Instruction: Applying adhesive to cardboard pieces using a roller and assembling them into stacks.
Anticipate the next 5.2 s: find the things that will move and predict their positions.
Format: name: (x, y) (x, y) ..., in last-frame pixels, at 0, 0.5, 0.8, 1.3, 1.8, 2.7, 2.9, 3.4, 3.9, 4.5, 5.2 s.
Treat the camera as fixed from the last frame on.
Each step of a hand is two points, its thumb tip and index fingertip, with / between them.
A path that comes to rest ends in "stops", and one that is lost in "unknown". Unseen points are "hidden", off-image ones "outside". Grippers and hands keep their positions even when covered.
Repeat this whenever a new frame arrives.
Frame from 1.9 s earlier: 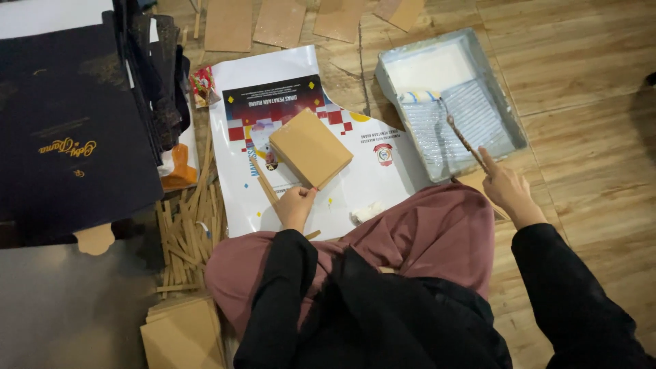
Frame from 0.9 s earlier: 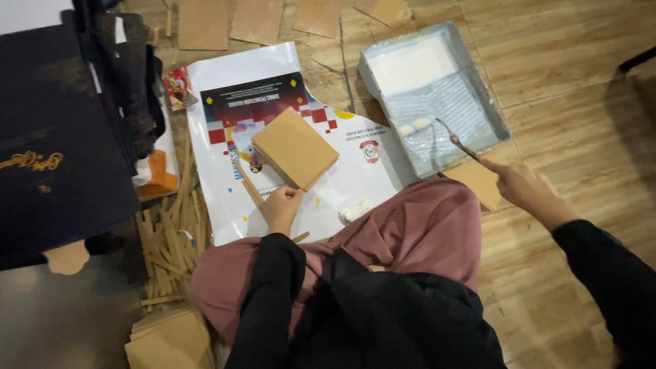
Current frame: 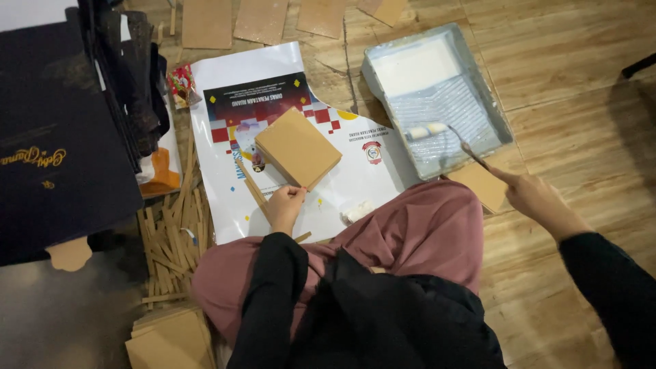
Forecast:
paint roller with blue handle: (476, 157) (410, 166) (365, 177) (326, 148) (367, 181) (395, 189) (372, 185) (320, 156) (313, 157) (363, 198) (359, 206)
thin cardboard strip: (255, 191) (255, 191) (255, 191) (255, 191) (255, 191) (255, 191) (255, 191) (255, 191) (255, 191) (255, 191) (239, 183)
left hand: (303, 189)/(301, 198) (301, 191)/(299, 198) (299, 195)/(301, 200) (301, 196)/(301, 198) (299, 190)/(273, 180) (300, 193)/(273, 175) (301, 193)/(276, 177) (301, 192)/(286, 185) (300, 191)/(284, 183) (295, 200)/(285, 195) (240, 188)/(246, 189)
right hand: (513, 189)/(495, 169) (444, 198)/(423, 168) (407, 210)/(386, 186) (364, 177)/(338, 154) (408, 215)/(386, 190) (439, 228)/(416, 197) (418, 223)/(395, 199) (362, 185)/(334, 163) (358, 187)/(329, 164) (412, 231)/(386, 211) (404, 241)/(381, 221)

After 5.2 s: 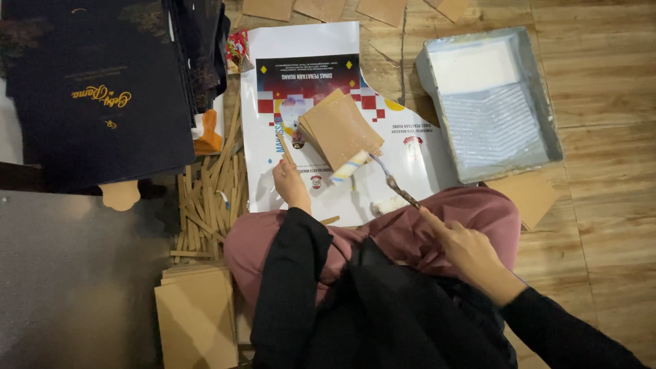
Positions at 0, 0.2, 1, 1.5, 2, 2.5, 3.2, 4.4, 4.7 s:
paint roller with blue handle: (404, 193) (425, 203) (411, 167) (407, 158) (502, 159) (514, 163) stops
brown cardboard sheet: (343, 133) (343, 133) (343, 133) (343, 133) (343, 133) (346, 132) (342, 133) (352, 87) (364, 29)
left hand: (284, 159)/(288, 161) (302, 163)/(302, 161) (335, 173)/(334, 174) (334, 172)/(333, 171) (334, 173)/(336, 173) (337, 171)/(340, 173) (334, 174)/(334, 174) (324, 150)/(331, 145) (314, 140)/(321, 136)
right hand: (443, 235)/(423, 211) (452, 258)/(443, 220) (442, 205)/(425, 178) (442, 195)/(422, 168) (529, 203)/(535, 162) (533, 182)/(538, 173) (390, 148)/(386, 149) (391, 119)/(391, 115) (395, 69)/(395, 65)

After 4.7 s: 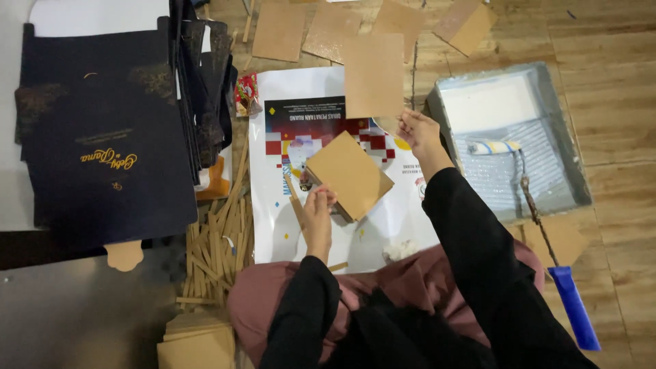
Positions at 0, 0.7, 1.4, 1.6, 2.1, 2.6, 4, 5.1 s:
stack of brown cardboard pieces: (348, 176) (348, 176) (348, 176) (348, 176) (348, 176) (348, 176) (346, 176) (375, 188)
brown cardboard sheet: (373, 76) (382, 93) stops
crumpled white tissue: (399, 250) (399, 250) (398, 252) (388, 263) (376, 253) (365, 244) (360, 248) (360, 248)
left hand: (321, 193)/(328, 187) (320, 187)/(323, 183) (346, 211)/(341, 216) (344, 228)/(345, 232) (361, 293)/(379, 322) (388, 310)/(382, 316) (335, 187)/(331, 192) (362, 211)/(347, 188)
right hand: (405, 114)/(405, 110) (402, 137)/(404, 129) (406, 246)/(399, 238) (395, 260)/(391, 253) (385, 271)/(392, 270) (373, 254)/(376, 256) (380, 168)/(388, 160) (380, 205)/(383, 193)

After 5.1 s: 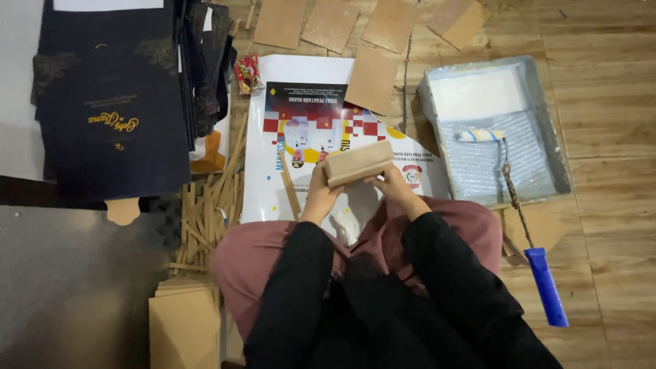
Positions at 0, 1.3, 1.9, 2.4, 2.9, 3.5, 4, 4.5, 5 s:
stack of brown cardboard pieces: (358, 164) (355, 164) (345, 162) (348, 163) (352, 152) (339, 144) (333, 155) (337, 152) (333, 157)
thin cardboard strip: (291, 193) (291, 193) (291, 193) (291, 193) (291, 193) (291, 193) (291, 193) (289, 175) (290, 179)
left hand: (344, 184)/(331, 162) (343, 188)/(324, 162) (362, 223)/(356, 223) (355, 215)/(349, 215) (336, 184)/(329, 192) (319, 170)/(305, 169) (330, 187)/(318, 174) (301, 182)/(282, 185) (298, 197)/(289, 198)
right hand: (364, 182)/(367, 171) (371, 187)/(366, 172) (359, 174)/(364, 145) (362, 176)/(364, 147) (358, 166)/(375, 141) (355, 158)/(362, 148) (360, 164)/(362, 141) (381, 160)/(394, 147) (359, 175)/(372, 154)

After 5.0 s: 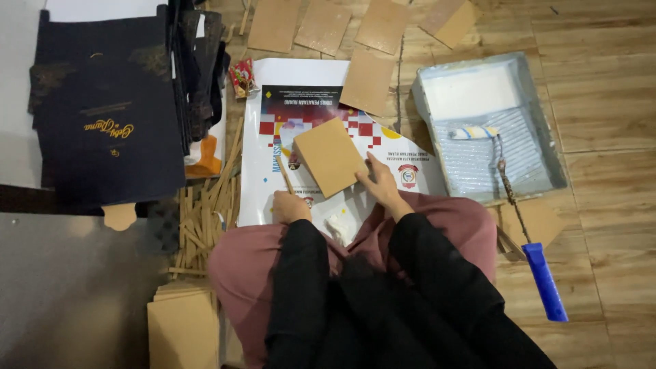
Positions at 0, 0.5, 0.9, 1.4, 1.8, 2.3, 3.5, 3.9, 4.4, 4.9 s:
thin cardboard strip: (287, 179) (283, 171) (296, 162) (323, 169) (336, 167) (331, 158) (275, 169) (269, 170) (229, 178) (229, 178)
left hand: (297, 198)/(287, 198) (289, 187)/(287, 188) (301, 167)/(295, 163) (334, 178)/(327, 173) (345, 182)/(338, 180) (326, 167)/(321, 168) (290, 176)/(288, 173) (291, 177)/(289, 173) (252, 174)/(254, 173) (207, 196)/(202, 192)
right hand: (356, 174)/(369, 152) (358, 179)/(363, 155) (357, 181)/(362, 158) (343, 195)/(343, 197) (343, 194)/(346, 191) (342, 192)/(343, 190) (317, 188)/(321, 185) (314, 191)/(320, 185) (301, 215)/(297, 205) (295, 231)/(289, 226)

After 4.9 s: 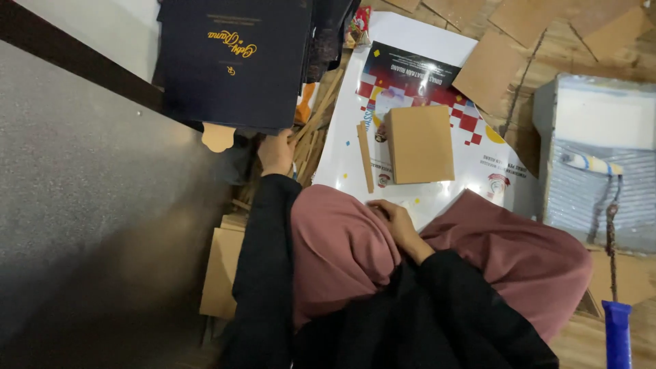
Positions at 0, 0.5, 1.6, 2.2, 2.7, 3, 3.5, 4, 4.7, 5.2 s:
thin cardboard strip: (366, 158) (366, 158) (366, 158) (366, 158) (366, 158) (366, 158) (366, 158) (366, 158) (379, 149) (371, 143)
thin cardboard strip: hidden (309, 125) (407, 142) (401, 147) (400, 146) (399, 146) hidden hidden hidden hidden
left hand: (293, 142)/(289, 136) (302, 139)/(298, 137) (389, 142)/(393, 137) (388, 164)/(393, 147) (388, 170)/(392, 152) (389, 171)/(391, 152) (350, 151)/(348, 151) (359, 160)/(357, 160) (344, 129)/(342, 123) (359, 149)/(350, 142)
right hand: (373, 211)/(367, 203) (383, 205)/(377, 199) (412, 158)/(416, 162) (406, 165)/(413, 162) (406, 165)/(408, 154) (405, 165)/(409, 154) (421, 161)/(419, 154) (427, 171)/(423, 164) (370, 174)/(373, 167) (359, 181)/(360, 179)

